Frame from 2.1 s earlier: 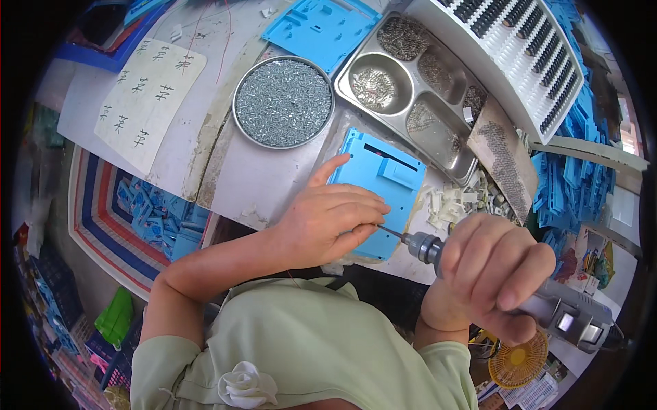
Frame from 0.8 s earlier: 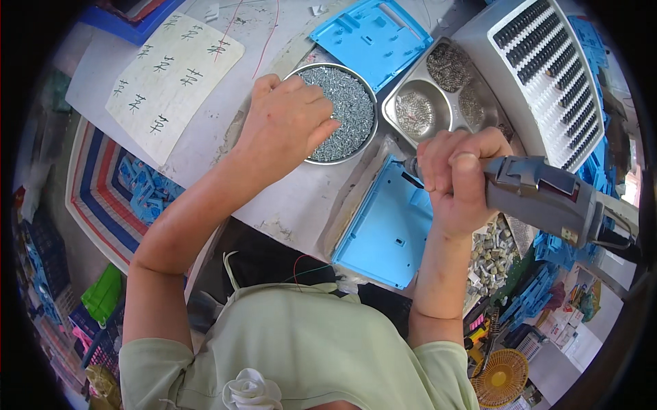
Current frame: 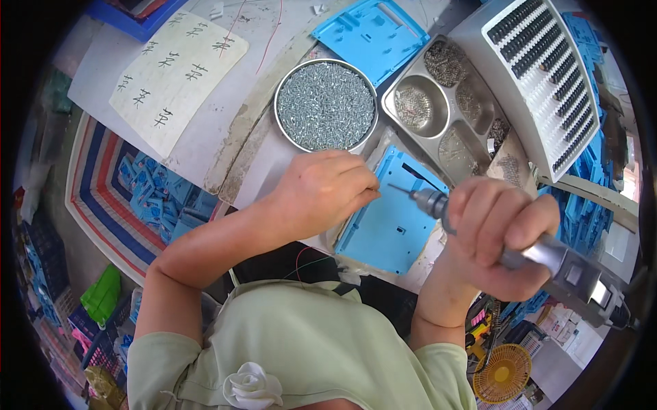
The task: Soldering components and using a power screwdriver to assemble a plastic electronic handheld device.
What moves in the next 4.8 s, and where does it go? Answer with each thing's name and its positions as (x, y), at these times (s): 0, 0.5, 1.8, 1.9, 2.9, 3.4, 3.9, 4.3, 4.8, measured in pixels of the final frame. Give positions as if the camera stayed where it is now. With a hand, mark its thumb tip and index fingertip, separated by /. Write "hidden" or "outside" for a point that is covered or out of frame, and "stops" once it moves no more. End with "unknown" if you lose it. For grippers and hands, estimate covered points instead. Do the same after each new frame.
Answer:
grey power screwdriver: (529, 249) (488, 324) (406, 361) (398, 358) (532, 293) (525, 333) (560, 320) (567, 289) (568, 285)
closed blue handheld device: (392, 211) (392, 211) (392, 211) (392, 211) (393, 214) (392, 215) (137, 203) hidden hidden
left hand: (372, 198)/(369, 189) (363, 227)/(361, 217) (311, 213)/(345, 182) (310, 213)/(344, 185) (386, 237)/(408, 230) (406, 195)/(424, 177) (133, 221)/(131, 221) (147, 82)/(140, 65) unknown
right hand: (527, 288)/(510, 231) (493, 313)/(467, 263) (353, 342)/(379, 313) (343, 336)/(372, 313) (510, 267)/(504, 253) (498, 318)/(493, 290) (549, 295)/(539, 271) (548, 272)/(539, 244) (545, 274)/(538, 246)

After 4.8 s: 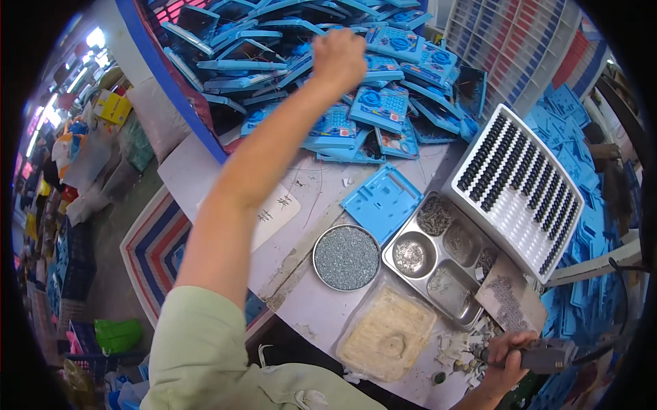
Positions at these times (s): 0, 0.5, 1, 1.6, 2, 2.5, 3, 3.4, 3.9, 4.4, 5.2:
grey power screwdriver: (529, 357) (540, 320) (509, 261) stops
open blue device shell with circuit board: hidden (255, 45) (388, 330) stops
left hand: (358, 58)/(357, 44) (226, 56)/(226, 41) (349, 380)/(367, 379) (380, 376)/(389, 374) (400, 345)/(403, 331) (358, 391)/(370, 389) (320, 373)/(317, 370) (330, 354)/(325, 354) (323, 373)/(318, 364) (328, 356)/(339, 352) (332, 356)/(342, 350)
right hand: (516, 357)/(516, 338) (517, 327)/(549, 302) (419, 349)/(405, 328) (410, 345)/(422, 342) (412, 345)/(414, 336) (426, 373)/(432, 364) (343, 362)/(350, 352) (340, 359)/(350, 356) (338, 360)/(347, 353) (545, 265)/(547, 258) (423, 363)/(426, 356)

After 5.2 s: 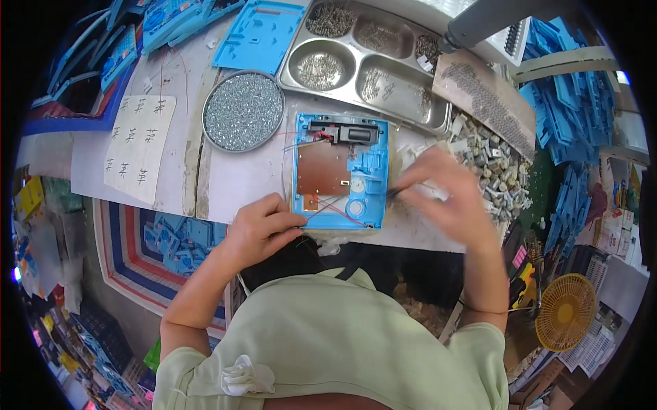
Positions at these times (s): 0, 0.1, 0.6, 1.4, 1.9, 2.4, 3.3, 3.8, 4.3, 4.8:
small round black speaker: (392, 193) (360, 211) stops
white plastic button piece: hidden hidden hidden hidden (449, 211) (380, 230) (385, 187) (365, 185) stops
left hand: (297, 234)/(301, 222) (296, 234)/(300, 223) (298, 234)/(302, 221) (385, 83)/(378, 81) (385, 114)/(385, 102) (357, 222)/(364, 224) (337, 175)/(337, 170) (343, 174)/(341, 171) (336, 172)/(334, 168) (394, 174)/(391, 160)
right hand: (404, 196)/(403, 184) (371, 211)/(369, 204) (362, 217)/(360, 204) (441, 164)/(443, 147) (441, 220)/(450, 200) (386, 239)/(389, 219) (391, 200)/(394, 181) (374, 197)/(375, 180) (438, 177)/(442, 165) (455, 175)/(465, 164)

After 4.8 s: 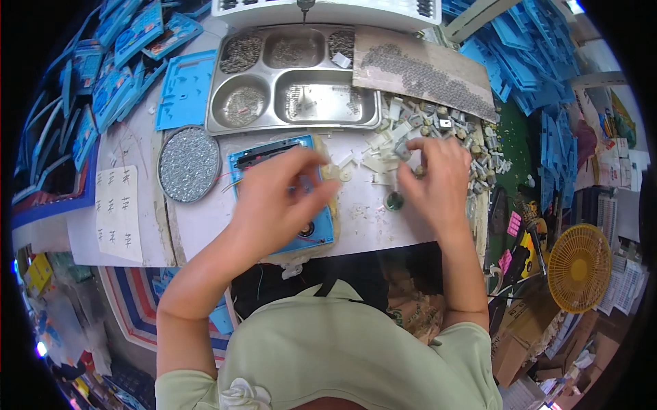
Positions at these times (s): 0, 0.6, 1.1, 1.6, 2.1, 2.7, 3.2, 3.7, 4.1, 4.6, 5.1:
small silver motor: hidden (411, 179) (443, 188) (419, 197) (399, 197) (339, 221) (335, 240) (325, 248) (358, 189) (312, 176) (308, 176)
left hand: (327, 186)/(320, 172) (398, 201)/(404, 189) (405, 96)/(394, 89) (408, 86)/(403, 78) (346, 228)/(351, 218) (328, 241)/(326, 217) (321, 244)/(319, 235) (311, 253)/(308, 240) (299, 200)/(301, 189) (271, 217)/(266, 199) (265, 208)/(261, 205)
right hand: (405, 164)/(412, 149) (410, 190)/(407, 164) (440, 200)/(443, 173) (414, 209)/(418, 185) (405, 204)/(400, 184) (341, 239)/(337, 203) (347, 245)/(337, 230) (339, 252)/(331, 244) (357, 200)/(362, 182) (319, 184)/(319, 167) (321, 181)/(316, 165)

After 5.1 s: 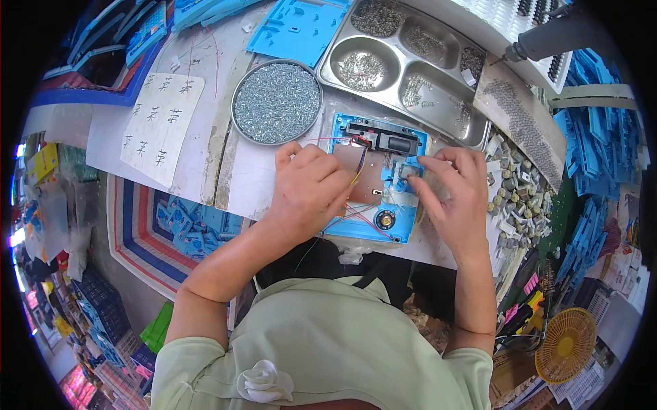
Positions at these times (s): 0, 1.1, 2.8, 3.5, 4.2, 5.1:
small silver motor: (410, 172) (395, 167) (414, 174) stops
left hand: (348, 183)/(348, 179) (382, 173)/(395, 156) (388, 173)/(392, 167) (395, 173)/(400, 166) stops
right hand: (417, 181)/(421, 165) (397, 175)/(400, 168) (533, 325)/(536, 316) (435, 237)/(453, 227) (434, 238)/(450, 230) (445, 242)/(462, 232)

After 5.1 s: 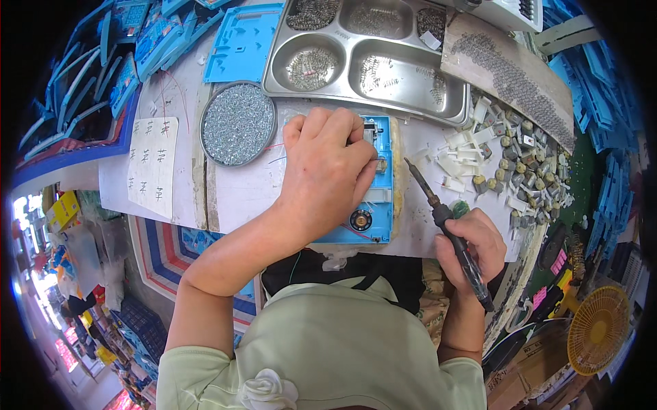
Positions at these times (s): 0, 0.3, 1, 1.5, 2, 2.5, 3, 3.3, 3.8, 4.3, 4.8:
black soldering iron: (450, 230) (453, 230) (445, 229) (436, 235) (432, 234) (437, 235) (443, 233) stops
left hand: (366, 167)/(369, 160) (365, 168)/(369, 160) (358, 173)/(369, 167) (362, 179)/(373, 170) (360, 180)/(373, 172) (360, 180)/(371, 173) (359, 181)/(372, 172) (359, 180)/(371, 174) (360, 178)/(372, 172) (361, 178)/(371, 173) (339, 161)/(336, 135)
right hand: (434, 235)/(450, 222) (438, 237)/(454, 225) (429, 234)/(445, 220) (421, 239)/(435, 227) (418, 239)/(429, 228) (424, 239)/(431, 233) (429, 238)/(440, 229) (430, 239)/(441, 230) (431, 241)/(441, 230) (430, 239)/(441, 231) (435, 242)/(447, 231)

